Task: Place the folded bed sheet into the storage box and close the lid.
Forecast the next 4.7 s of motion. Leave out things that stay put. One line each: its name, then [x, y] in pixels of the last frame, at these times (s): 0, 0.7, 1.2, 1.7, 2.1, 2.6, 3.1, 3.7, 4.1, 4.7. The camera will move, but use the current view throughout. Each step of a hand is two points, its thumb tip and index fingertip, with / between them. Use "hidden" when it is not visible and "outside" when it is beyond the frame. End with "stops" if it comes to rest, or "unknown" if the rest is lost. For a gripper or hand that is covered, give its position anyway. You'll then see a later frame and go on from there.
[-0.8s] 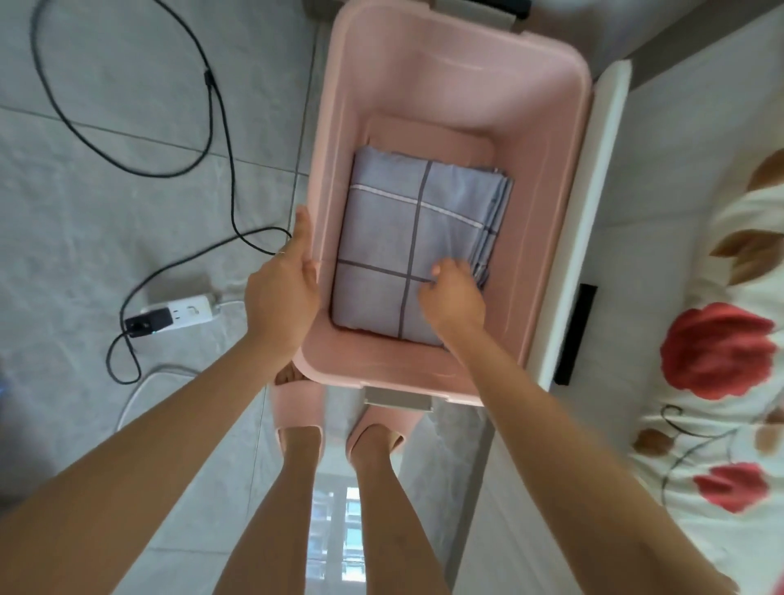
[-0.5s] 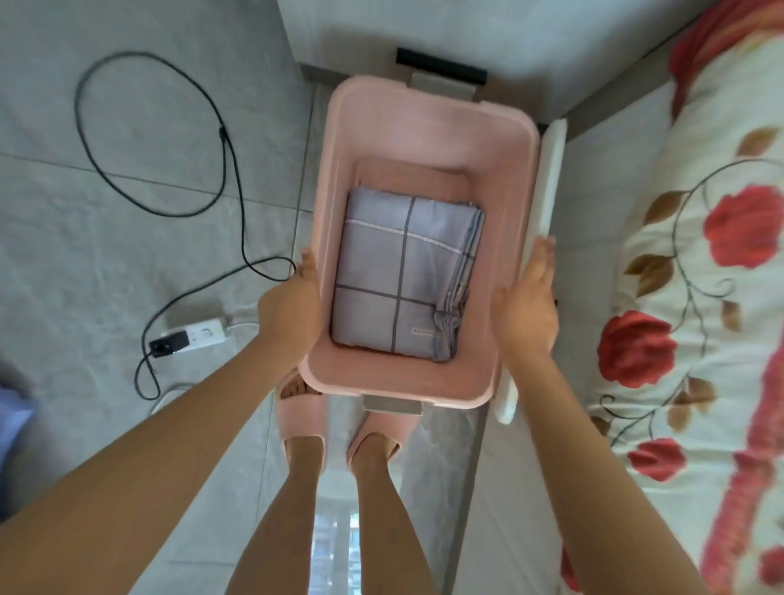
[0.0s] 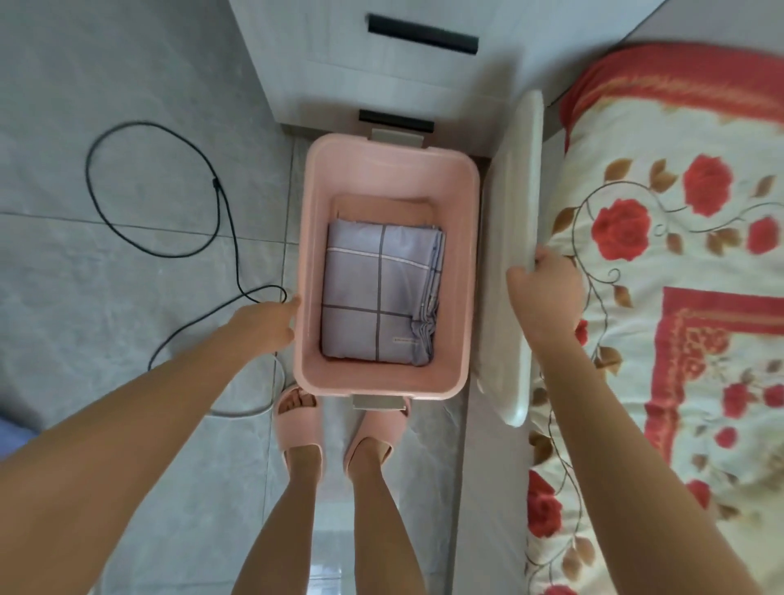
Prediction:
white plastic storage box lid: [511, 255] [400, 255] [380, 289] [392, 261] [390, 261] [389, 265] [388, 265] [390, 241] [388, 241] [389, 248]
left hand: [284, 322]/[297, 285] [301, 266]/[280, 263] [315, 313]/[285, 293] [328, 283]/[293, 270] [354, 288]/[287, 272] [353, 287]/[284, 276] [352, 288]/[283, 276] [350, 281]/[282, 266] [349, 283]/[282, 267] [353, 288]/[285, 270]
right hand: [527, 270]/[528, 278] [528, 278]/[524, 257] [457, 297]/[470, 289] [454, 281]/[475, 272] [425, 203]/[454, 146] [398, 173]/[406, 126] [398, 160]/[387, 129] [418, 323]/[425, 317] [372, 374]/[372, 377] [366, 385]/[361, 397]

